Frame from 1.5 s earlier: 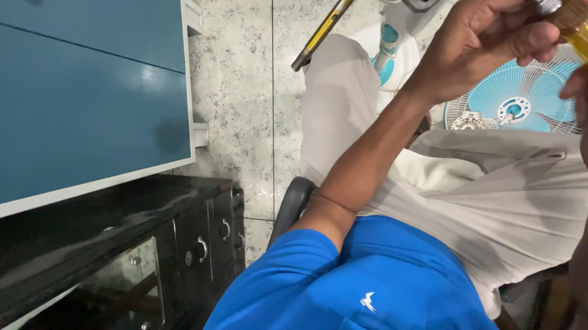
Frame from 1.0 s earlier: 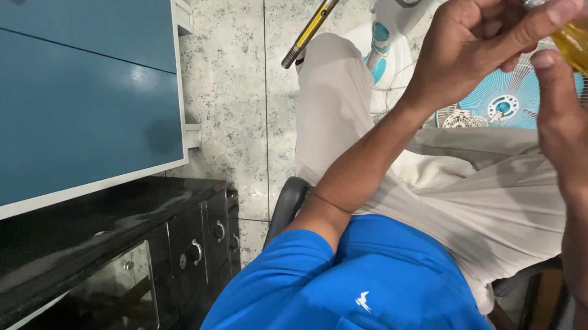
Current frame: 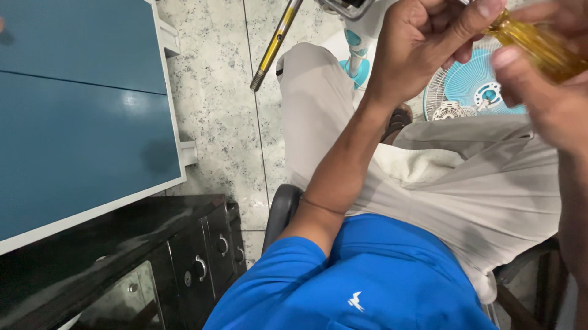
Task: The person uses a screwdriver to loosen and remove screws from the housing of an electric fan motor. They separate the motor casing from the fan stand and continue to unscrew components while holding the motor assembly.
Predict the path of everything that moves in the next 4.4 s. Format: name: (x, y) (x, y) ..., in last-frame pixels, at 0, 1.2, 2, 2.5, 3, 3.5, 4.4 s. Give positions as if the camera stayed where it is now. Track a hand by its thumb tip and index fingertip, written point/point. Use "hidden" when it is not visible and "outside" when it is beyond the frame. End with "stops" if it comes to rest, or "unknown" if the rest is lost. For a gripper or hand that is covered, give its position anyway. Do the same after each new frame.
yellow-handled screwdriver: (501, 25) (491, 26) (480, 44) (480, 48) (497, 31) (481, 37) (484, 44)
left hand: (490, 12)/(487, 29) (402, 1)/outside (400, 6)/outside (400, 7)/outside (397, 7)/outside (400, 6)/outside (407, 8)/outside
right hand: (499, 49)/(504, 36) (487, 42)/(473, 4) (510, 62)/(500, 6) (482, 78)/(498, 21) (497, 53)/(513, 27) (479, 55)/(471, 16) (509, 66)/(506, 1)

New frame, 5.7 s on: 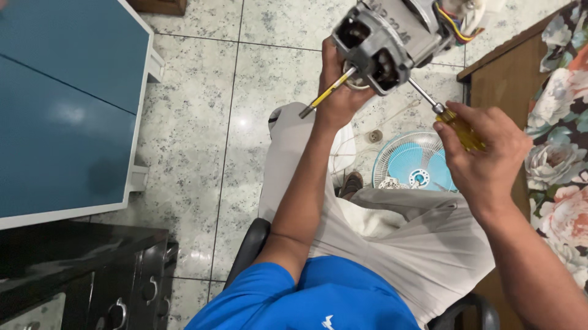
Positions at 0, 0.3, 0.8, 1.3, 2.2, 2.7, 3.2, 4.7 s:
left hand: (390, 86)/(354, 32) (378, 112)/(357, 115) (443, 107)/(442, 117) (441, 109)/(445, 112) (432, 109)/(434, 115) (425, 107)/(432, 104) (418, 93)/(424, 95) (442, 132)/(443, 116)
right hand: (437, 125)/(451, 108) (453, 126)/(457, 105) (451, 115)/(480, 87) (482, 125)/(458, 116) (461, 124)/(448, 128) (444, 129)/(457, 117) (460, 134)/(463, 114) (453, 151)/(456, 148)

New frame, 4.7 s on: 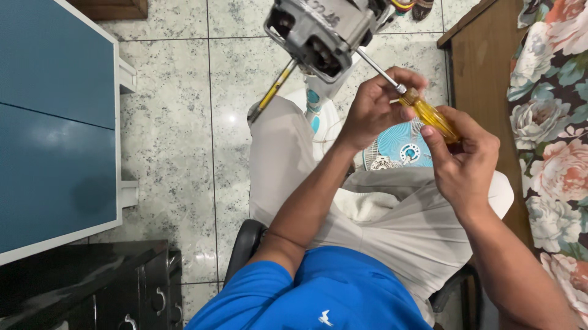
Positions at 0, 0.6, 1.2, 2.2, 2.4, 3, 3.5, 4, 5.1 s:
yellow-handled screwdriver: (409, 95) (413, 98) (413, 94) (417, 92) (416, 85) (421, 94) (430, 79) stops
left hand: (417, 109)/(417, 91) (421, 113)/(429, 95) (422, 106)/(425, 97) (416, 99)/(424, 82) (406, 99)/(417, 75) (417, 95)/(427, 88) (429, 86)/(425, 84) (425, 85)/(430, 71) (429, 87)/(431, 72)
right hand: (430, 127)/(433, 123) (452, 115)/(426, 121) (418, 129)/(445, 101) (450, 108)/(434, 92) (438, 108)/(430, 108) (440, 119)/(452, 89) (439, 101)/(452, 84) (469, 83)/(449, 92) (452, 99)/(459, 82)

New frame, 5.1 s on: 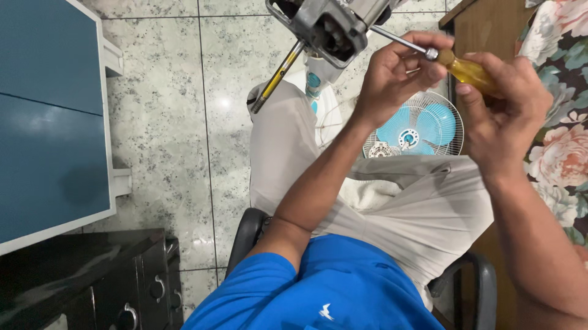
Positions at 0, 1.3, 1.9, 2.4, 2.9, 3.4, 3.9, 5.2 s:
yellow-handled screwdriver: (443, 58) (455, 73) (459, 52) (458, 43) (458, 72) (472, 47) (461, 63) (483, 73)
left hand: (442, 71)/(445, 54) (449, 65)/(452, 61) (439, 34)/(443, 26) (424, 16)/(433, 1) (424, 88)/(423, 62) outside outside outside/(53, 178)
right hand: (466, 84)/(475, 65) (481, 87)/(470, 66) (465, 78)/(482, 46) (462, 62)/(472, 41) (467, 76)/(470, 53) (474, 62)/(477, 38) (469, 76)/(468, 55) (477, 89)/(484, 64)

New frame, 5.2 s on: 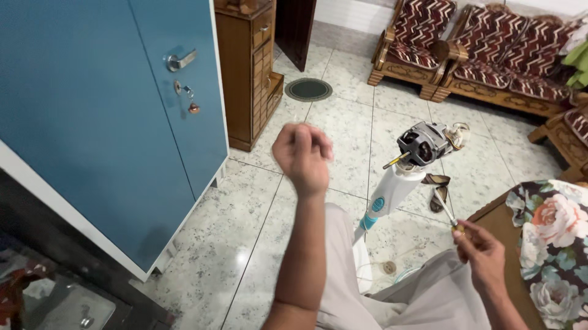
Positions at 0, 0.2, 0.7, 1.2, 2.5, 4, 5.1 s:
yellow-handled screwdriver: (457, 226) (454, 221) (436, 212) (432, 211) (434, 204) (431, 208) (436, 205)
left hand: (298, 135)/(309, 145) (319, 151)/(326, 157) (397, 186)/(398, 184) (404, 184)/(404, 183) (412, 184)/(412, 187) (414, 188)/(417, 191) (414, 190)/(417, 192)
right hand: (455, 234)/(456, 222) (455, 228)/(458, 216) (439, 216)/(439, 209) (436, 217)/(434, 211) (459, 206)/(443, 212) (447, 222)/(446, 218) (445, 216)/(453, 204)

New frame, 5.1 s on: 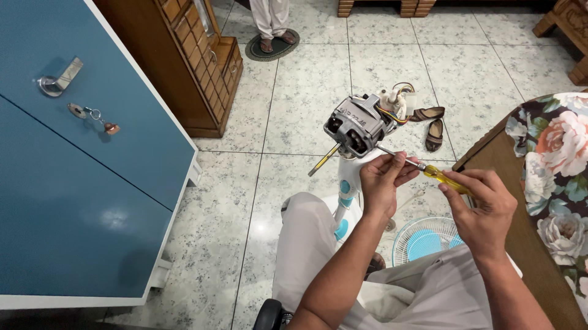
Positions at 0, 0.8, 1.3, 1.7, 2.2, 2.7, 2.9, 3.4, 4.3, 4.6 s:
left hand: (401, 156)/(406, 155) (413, 161)/(417, 163) (412, 160)/(415, 162) (408, 158)/(415, 160) (406, 156)/(413, 154) (404, 156)/(409, 155) (404, 156)/(411, 152) (403, 154)/(409, 153) (398, 151)/(403, 151) (400, 152)/(406, 148)
right hand: (440, 185)/(448, 170) (438, 187)/(443, 175) (450, 180)/(443, 190) (439, 186)/(448, 171) (447, 181)/(446, 178) (451, 178)/(445, 171) (452, 173)/(442, 185) (450, 180)/(445, 165) (446, 175)/(437, 178) (439, 180)/(445, 165)

